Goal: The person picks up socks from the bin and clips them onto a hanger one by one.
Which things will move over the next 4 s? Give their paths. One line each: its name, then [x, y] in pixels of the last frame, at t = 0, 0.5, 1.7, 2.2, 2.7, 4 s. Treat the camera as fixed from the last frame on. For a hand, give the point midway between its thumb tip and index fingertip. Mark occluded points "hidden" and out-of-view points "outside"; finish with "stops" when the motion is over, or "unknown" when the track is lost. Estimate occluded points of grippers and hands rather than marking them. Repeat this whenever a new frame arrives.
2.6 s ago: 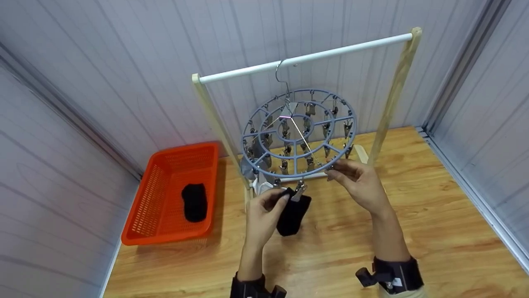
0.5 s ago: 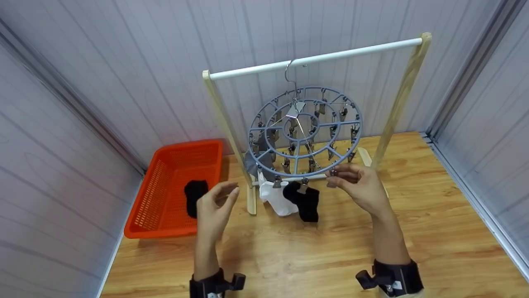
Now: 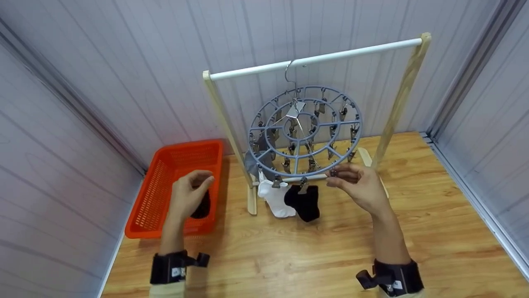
black sock: [202, 204] [202, 204] [197, 199] [199, 199] [201, 199] [202, 181]
left hand: [211, 174] [193, 169] [186, 187] [191, 185] [194, 189] [193, 167]

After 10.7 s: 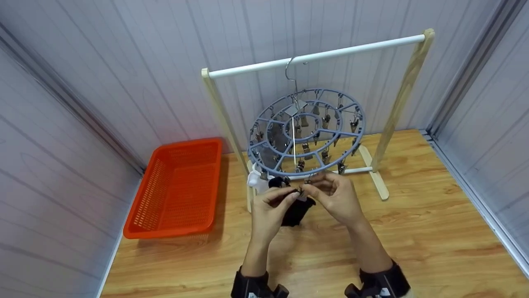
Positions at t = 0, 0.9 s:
black sock: [297, 210] [313, 204]
left hand: [294, 190] [250, 183]

